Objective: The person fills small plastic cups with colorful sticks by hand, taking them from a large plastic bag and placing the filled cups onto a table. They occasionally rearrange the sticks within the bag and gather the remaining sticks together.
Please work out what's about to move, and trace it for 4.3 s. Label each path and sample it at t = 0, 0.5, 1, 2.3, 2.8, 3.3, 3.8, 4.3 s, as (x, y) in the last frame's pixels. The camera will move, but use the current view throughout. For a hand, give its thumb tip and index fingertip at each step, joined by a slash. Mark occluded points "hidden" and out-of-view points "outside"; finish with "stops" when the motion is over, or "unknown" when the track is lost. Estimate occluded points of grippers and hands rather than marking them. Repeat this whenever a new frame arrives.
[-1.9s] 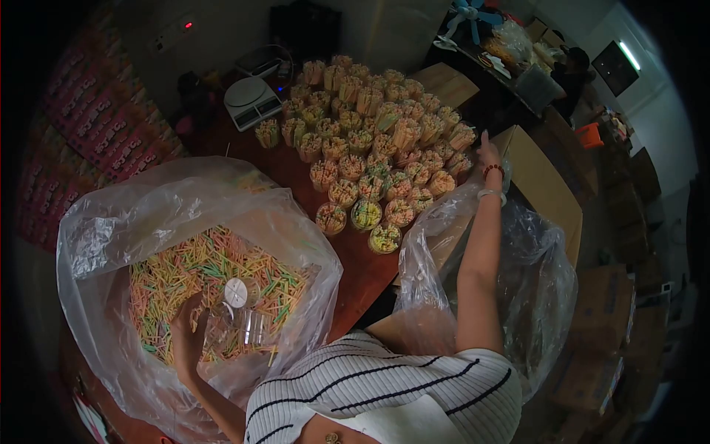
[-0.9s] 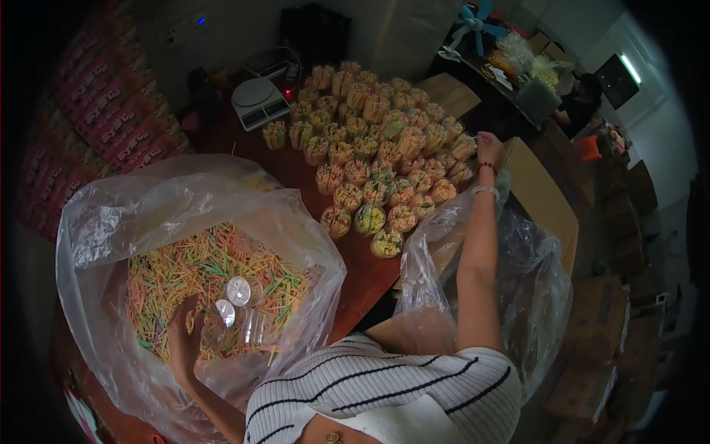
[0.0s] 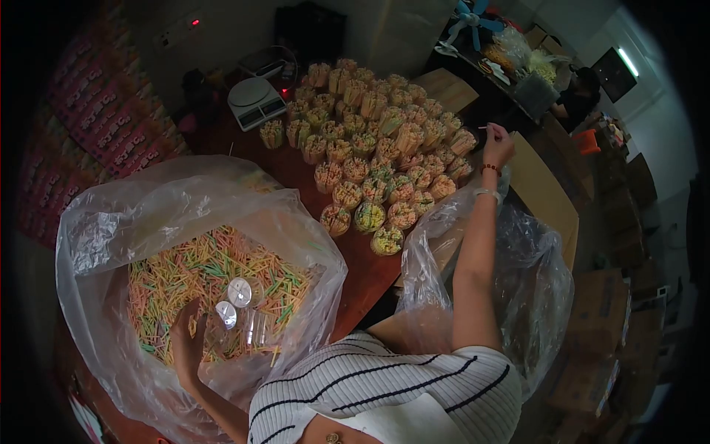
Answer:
clear plastic cup: hidden hidden hidden (197, 296) (218, 229) (214, 273) (192, 290) (214, 249)
handful of colorful sticks: hidden hidden hidden hidden hidden (162, 267) (158, 285) (209, 248)
left hand: (201, 319)/(195, 300) (200, 317)/(194, 299) (202, 321)/(196, 302) (205, 315)/(174, 297) (186, 291)/(157, 257) (170, 278)/(162, 264) (170, 277)/(161, 266) (183, 310)/(151, 274)
right hand: (486, 125)/(488, 124) (483, 133)/(485, 133) (483, 134)/(485, 133) (210, 295)/(219, 311) (223, 218)/(217, 205) (212, 291)/(205, 265) (191, 313)/(179, 279) (201, 269)/(197, 236)

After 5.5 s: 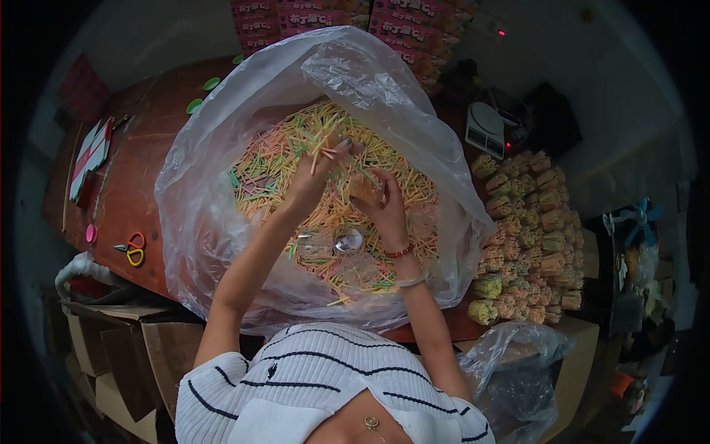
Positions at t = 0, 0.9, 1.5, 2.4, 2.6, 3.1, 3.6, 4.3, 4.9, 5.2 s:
clear plastic cup: (367, 189) (391, 193) (389, 197) (370, 196) (370, 198) (374, 204) (371, 206) (373, 188) (365, 211) (377, 206)
handful of colorful sticks: (367, 186) (391, 190) (389, 195) (371, 194) (370, 195) (374, 202) (371, 206) (373, 188) (365, 211) (377, 205)
left hand: (341, 145)/(350, 136) (326, 179)/(327, 145) (327, 175)/(349, 162) (332, 149)/(345, 148) (344, 154)/(355, 156) (382, 205)/(381, 169) (382, 184)/(384, 174) (351, 166)/(363, 148) (359, 213)/(371, 200) (336, 181)/(340, 168)
right hand: (355, 198)/(373, 169) (366, 199)/(385, 176) (368, 207)/(387, 180) (354, 202)/(376, 178) (355, 206)/(376, 182) (353, 212)/(382, 185) (346, 208)/(384, 168) (357, 189)/(390, 151) (350, 213)/(385, 174) (350, 213)/(400, 178)

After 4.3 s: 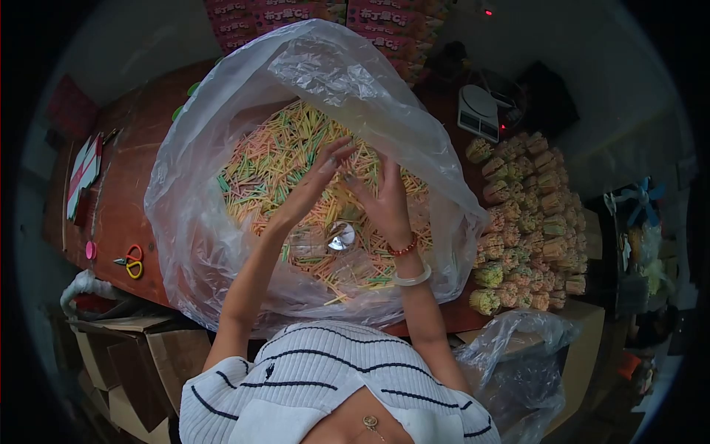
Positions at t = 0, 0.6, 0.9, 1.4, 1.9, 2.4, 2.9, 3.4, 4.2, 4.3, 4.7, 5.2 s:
clear plastic cup: (361, 183) (356, 206) (367, 201) (363, 203) (383, 221) (384, 234) (576, 282) (568, 283) hidden hidden hidden hidden
clear plastic cup: (341, 236) (341, 236) (341, 236) (341, 236) (341, 236) (341, 236) (341, 236) (341, 236) hidden hidden hidden (365, 206)
large clear plastic bag of colorful sticks: (314, 182) (314, 182) (314, 182) (314, 182) (314, 182) (314, 182) (314, 182) (314, 182) (314, 186) (326, 189) (337, 183) (330, 192)
handful of colorful sticks: (361, 183) (356, 206) (367, 200) (363, 202) (383, 220) (385, 234) (576, 281) (569, 282) hidden hidden hidden hidden
left hand: (335, 163)/(348, 142) (349, 210)/(359, 196) (321, 179)/(324, 165) (335, 208)/(345, 196) (364, 244)/(384, 236) (330, 223)/(335, 219) (291, 197)/(301, 168) (331, 254)/(347, 209) (320, 192)/(319, 150) (329, 169)/(333, 128) (357, 134)/(362, 108) (346, 138)/(348, 123)
right hand: (343, 186)/(375, 143) (340, 210)/(373, 167) (340, 210)/(389, 170) (343, 214)/(394, 172) (363, 226)/(408, 181) (374, 254)/(413, 190) (566, 276)/(585, 280) (582, 270)/(595, 271) (395, 159)/(420, 135) (458, 130)/(454, 118) (443, 136)/(460, 112) (347, 215)/(370, 186)

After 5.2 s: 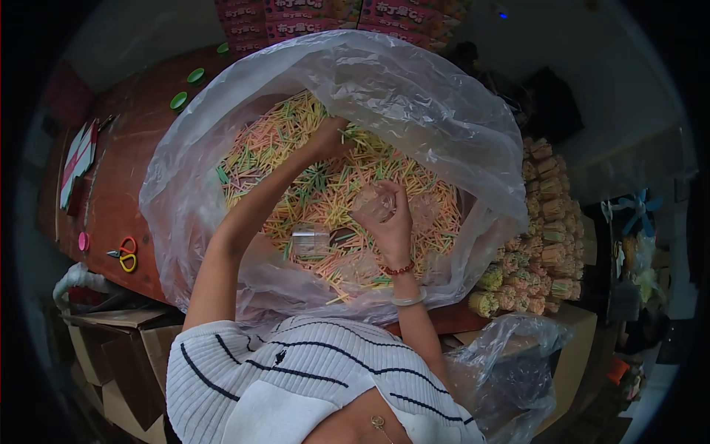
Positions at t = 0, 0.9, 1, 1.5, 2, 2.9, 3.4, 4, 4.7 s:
clear plastic cup: (373, 205) (386, 194) (395, 199) (395, 193) (396, 206) (387, 216) (376, 218) (375, 224) (390, 222)
handful of green and yellow sticks: (348, 134) (386, 190) (395, 195) (398, 191) (397, 206) (386, 214) (376, 216) (375, 221) hidden
left hand: (354, 134)/(356, 118) (359, 185)/(367, 151) (331, 217)/(351, 171) (340, 200)/(358, 173) (353, 170)/(354, 163) (396, 194)/(405, 181) (374, 207)/(378, 195) (363, 208)/(368, 195) (374, 220)/(383, 210)
right hand: (354, 213)/(379, 185) (364, 200)/(387, 176) (374, 205)/(397, 178) (394, 200)/(399, 179) (374, 216)/(397, 185) (366, 226)/(394, 194) (360, 227)/(388, 195) (367, 231)/(383, 201) (371, 229)/(399, 195)

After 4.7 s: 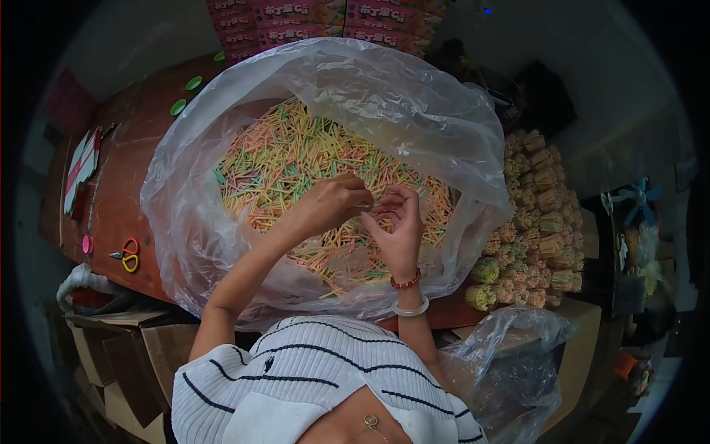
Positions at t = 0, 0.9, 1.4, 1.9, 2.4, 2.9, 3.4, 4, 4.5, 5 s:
clear plastic cup: (377, 213) (369, 213) (367, 217) (364, 220) (373, 229) (554, 264) (559, 273) hidden hidden hidden
clear plastic cup: (415, 205) (415, 205) (415, 205) (415, 205) (415, 205) (415, 205) (415, 205) (411, 206) (410, 198) (409, 191)
large clear plastic bag of colorful sticks: (325, 185) (325, 185) (325, 185) (325, 185) (325, 185) (325, 185) (325, 185) (325, 185) (352, 182) (341, 205)
handful of green and yellow sticks: hidden (369, 211) (368, 214) (364, 219) (373, 228) (555, 263) (560, 272) hidden hidden hidden
left hand: (362, 212)/(370, 202) (363, 223)/(372, 208) (355, 225)/(359, 215) (359, 205)/(364, 194) (372, 220)/(383, 187) (360, 210)/(376, 170) (352, 209)/(363, 182) (395, 198)/(400, 184) (373, 157)/(412, 129) (393, 148)/(401, 130)
right hand: (358, 220)/(385, 186) (357, 221)/(382, 186) (354, 225)/(382, 187) (351, 234)/(383, 190) (354, 237)/(391, 197) (539, 261)/(566, 257) (558, 268)/(574, 280) (392, 213)/(425, 190) (465, 89)/(484, 77) (393, 192)/(416, 178)

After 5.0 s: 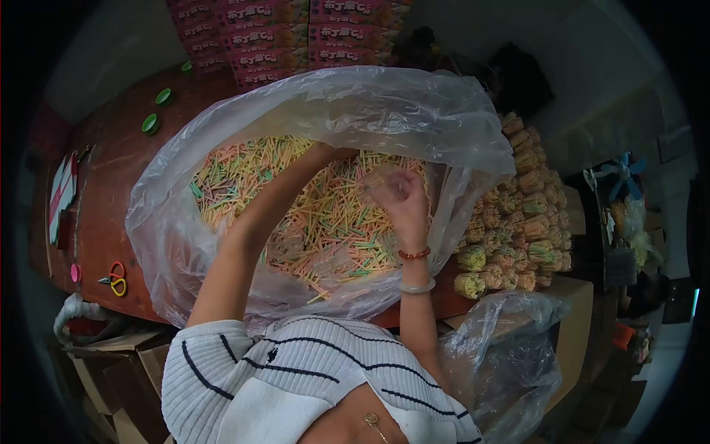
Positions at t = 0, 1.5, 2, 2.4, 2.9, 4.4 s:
clear plastic cup: (387, 185) (365, 221) (363, 227) (357, 222) (348, 220) (364, 220)
handful of colorful sticks: hidden (367, 219) (367, 224) (357, 222) (352, 220) (367, 219)
left hand: (367, 143)/(373, 124) (311, 223)/(352, 181) (349, 198)/(362, 173) (333, 174)/(341, 168) (357, 196)/(358, 192) (301, 225)/(337, 180)
right hand: (370, 189)/(392, 173) (353, 230)/(376, 200) (352, 240)/(371, 207) (338, 232)/(362, 203) (335, 235)/(360, 206) (345, 234)/(371, 199)

